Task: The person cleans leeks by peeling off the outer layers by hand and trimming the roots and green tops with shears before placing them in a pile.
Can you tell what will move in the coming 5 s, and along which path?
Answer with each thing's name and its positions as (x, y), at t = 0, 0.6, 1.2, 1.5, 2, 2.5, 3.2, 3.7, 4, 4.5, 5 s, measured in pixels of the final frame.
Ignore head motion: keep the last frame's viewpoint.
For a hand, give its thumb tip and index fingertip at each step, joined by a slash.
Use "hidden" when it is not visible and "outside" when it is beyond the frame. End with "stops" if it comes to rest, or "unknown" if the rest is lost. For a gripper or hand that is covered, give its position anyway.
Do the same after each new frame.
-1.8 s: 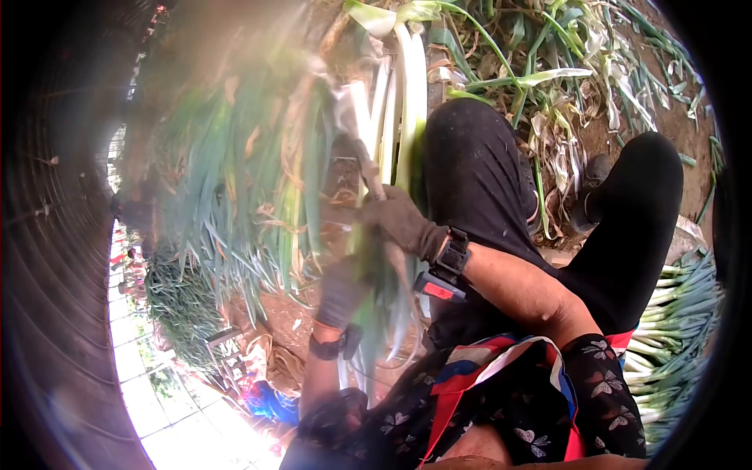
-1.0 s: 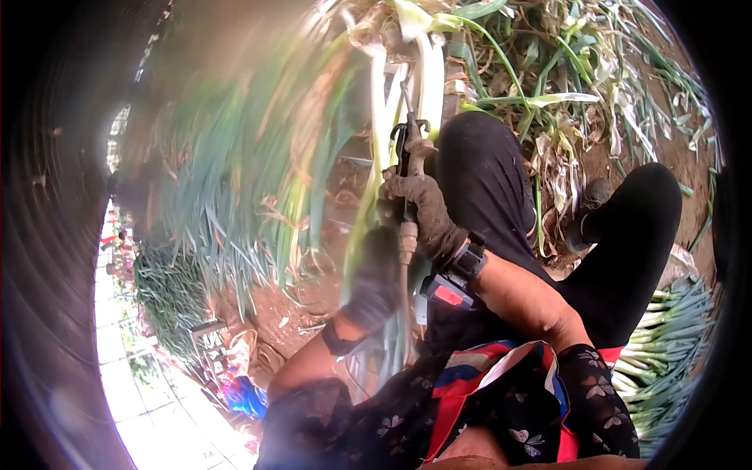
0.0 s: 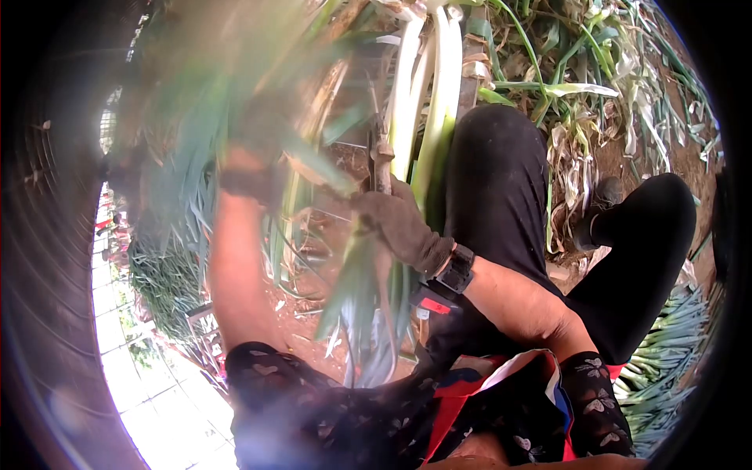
metal air nozzle tool with hose: (382, 162) (363, 164) (354, 222) (358, 232) (379, 179) (377, 193) (377, 174) (381, 170) (373, 196) (354, 201) (356, 187)
slender leek: (303, 141) (309, 147) (319, 155) (325, 165) (353, 181) (350, 181) (349, 180) (346, 191) (341, 212) (341, 230) (339, 241)
left hand: (291, 111)/(290, 108) (301, 165)/(279, 163) (319, 183)/(306, 170) (324, 164)/(312, 160) (345, 195)/(346, 195) (357, 198)/(343, 187) (361, 195)/(352, 188) (350, 230)/(347, 224) (343, 265)/(335, 256) (347, 283)/(339, 272) (348, 297)/(352, 287)
right hand: (356, 199)/(356, 198) (351, 215)/(350, 212) (348, 272)/(353, 269) (343, 292)/(348, 278) (359, 226)/(355, 228) (354, 237)/(353, 241) (353, 217)/(351, 223) (365, 216)/(354, 221) (355, 244)/(352, 240) (335, 241)/(337, 244) (339, 229)/(343, 234)

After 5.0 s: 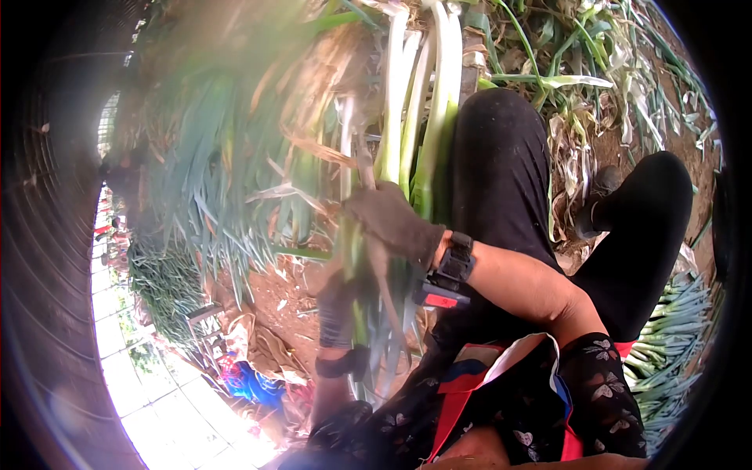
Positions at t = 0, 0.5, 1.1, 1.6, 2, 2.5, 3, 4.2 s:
metal air nozzle tool with hose: (365, 167) (373, 181) (458, 130) (434, 119) (369, 189) (356, 214) (363, 202) (376, 194)
slender leek: (348, 223) (348, 235) (388, 155) (382, 174) (387, 154) stops
thick leek: hidden hidden hidden hidden (313, 139) (324, 148) (305, 150) (342, 150)
left hand: (357, 282)/(361, 272) (353, 297)/(362, 290) (407, 233)/(406, 223) (372, 245)/(372, 231) (318, 168)/(293, 152) (335, 193)/(319, 180) (234, 175)/(212, 165) (346, 171)/(332, 165)
right hand: (349, 209)/(353, 214) (355, 216)/(360, 226) (426, 177)/(426, 174) (396, 175)/(400, 177) (357, 239)/(360, 231) (355, 260)/(363, 259) (358, 249)/(361, 250) (367, 245)/(370, 237)

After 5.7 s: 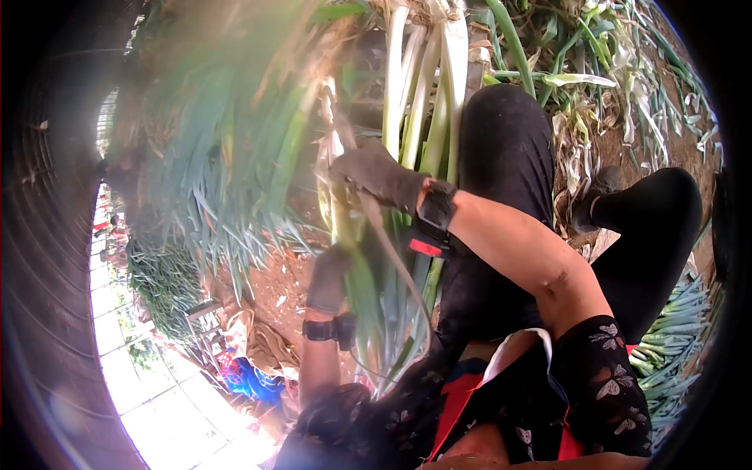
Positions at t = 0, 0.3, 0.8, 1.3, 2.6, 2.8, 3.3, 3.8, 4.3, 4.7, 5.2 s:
metal air nozzle tool with hose: (347, 139) (352, 213) (389, 213) (382, 210) hidden hidden hidden hidden hidden hidden hidden
thick leek: (341, 223) (336, 225) (338, 224) (346, 266) (426, 279) (427, 288) (423, 302) (409, 300) (528, 332) (673, 345) outside
left hand: (348, 254)/(356, 250) (335, 235)/(345, 234) (336, 200)/(346, 201) (351, 274)/(356, 272) (442, 297)/(426, 275) (447, 308)/(426, 283) (443, 329)/(422, 301) (427, 327)/(404, 301) (464, 329)/(455, 299) (503, 311)/(502, 269) (570, 270)/(577, 221)
right hand: (335, 175)/(338, 179) (358, 263)/(362, 263) (378, 275)/(381, 263) (378, 261)/(376, 253) (561, 144)/(561, 144) (491, 77)/(485, 30) outside (507, 44)/(493, 22) (601, 206)/(597, 166) (673, 314)/(678, 314) outside

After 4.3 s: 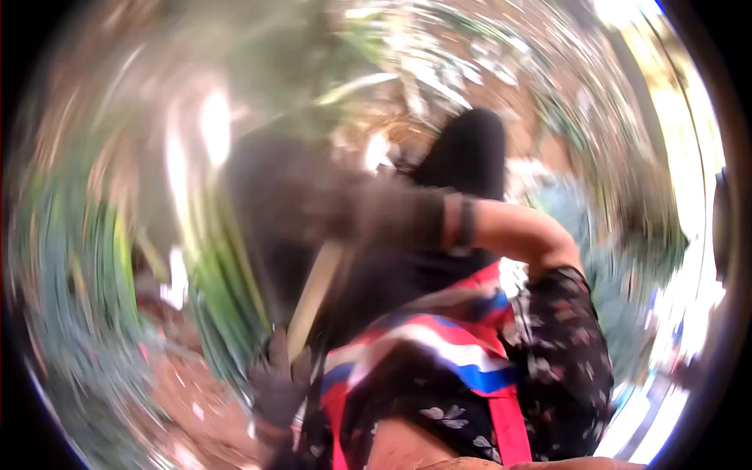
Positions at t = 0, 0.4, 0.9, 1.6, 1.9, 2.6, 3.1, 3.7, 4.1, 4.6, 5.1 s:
bunch of leeks: (209, 235) (209, 235) (209, 235) (209, 235) (209, 235) (204, 212) (196, 226) (201, 217) (194, 226) (212, 226) (197, 234)
thick leek: (303, 323) (431, 234) (596, 364) hidden hidden hidden hidden hidden hidden hidden hidden
left hand: (306, 350)/(280, 330) (316, 319)/(288, 287) (369, 254)/(348, 213) (152, 270)/(143, 272) (171, 264)/(155, 259) (191, 228)/(199, 212) (190, 238)/(179, 218) (214, 259)/(188, 246) (222, 260)/(190, 250) (188, 244)/(191, 240) (119, 245)/(108, 243)
right hand: (345, 190)/(312, 164) (510, 219)/(516, 216) (584, 361)/(578, 370) (521, 222)/(522, 205) (294, 167)/(278, 146) (206, 142)/(193, 141) (186, 159)/(163, 161) (196, 159)/(178, 143) (176, 145)/(167, 145) (185, 142)/(173, 144) (196, 137)/(175, 144)

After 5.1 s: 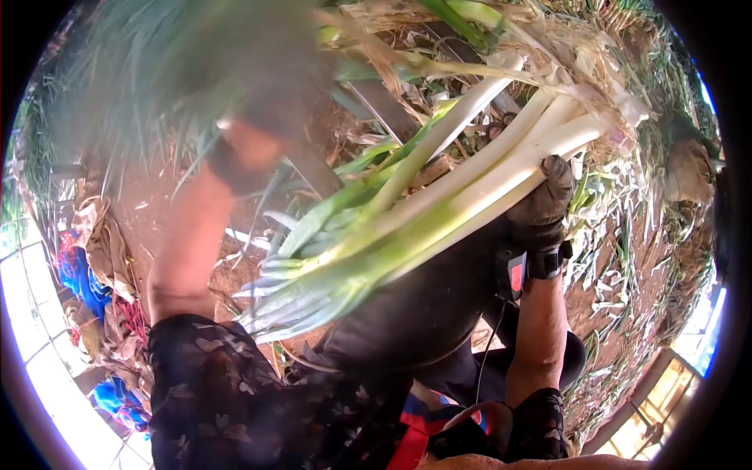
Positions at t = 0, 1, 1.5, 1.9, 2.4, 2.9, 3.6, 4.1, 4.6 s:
bunch of leeks: (429, 200) (474, 284) (464, 296) (455, 313) (476, 303) (466, 315) (472, 277) (473, 272) (462, 296)
peeled outer leek leaves: hidden (538, 108) (522, 174) (511, 199) (583, 194) (640, 160) (577, 206) hidden hidden
left hand: (319, 55)/(309, 36) (450, 339)/(489, 256) (494, 296)/(506, 262) (497, 311)/(510, 287) (482, 295)/(496, 267) (483, 300)/(484, 261) (480, 289)/(505, 236) (486, 292)/(518, 238) (473, 304)/(510, 259)
right hand: (552, 166)/(518, 119) (617, 325)/(600, 246) (542, 355)/(555, 325) (528, 265)/(541, 231) (580, 268)/(576, 252) (667, 188)/(666, 179) (609, 281)/(613, 267) (665, 262)/(667, 247) (668, 277)/(677, 260)

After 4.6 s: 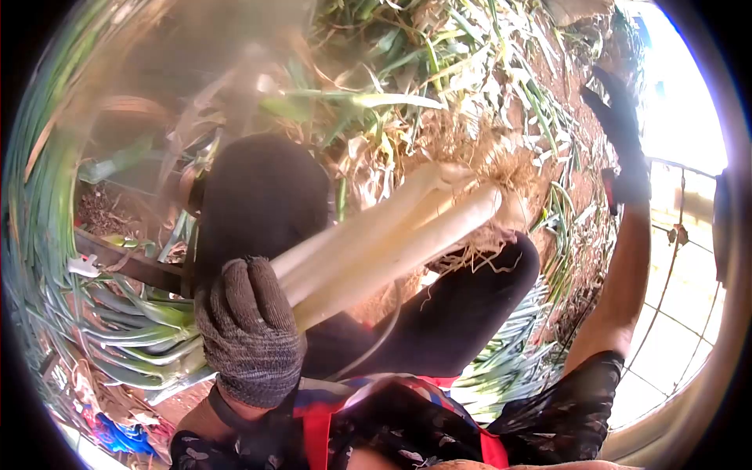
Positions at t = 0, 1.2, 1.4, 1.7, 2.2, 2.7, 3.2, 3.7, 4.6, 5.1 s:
bunch of leeks: (300, 288) (267, 306) (232, 308) (210, 329) (292, 390) outside outside (460, 464) hidden hidden
left hand: (285, 308)/(255, 257) (275, 299)/(257, 260) (266, 296)/(250, 264) (261, 364)/(235, 336) (310, 384)/(308, 364) (520, 452)/(520, 441) outside (514, 374)/(514, 360) (66, 213)/(41, 193) (62, 197)/(49, 182)
right hand: (594, 102)/(597, 76) (557, 130)/(564, 117) (426, 293)/(410, 236) (367, 343)/(315, 276) (384, 409)/(353, 378) (452, 469)/(483, 463) outside (449, 452)/(449, 463) (368, 319)/(366, 306) (376, 303)/(377, 284)

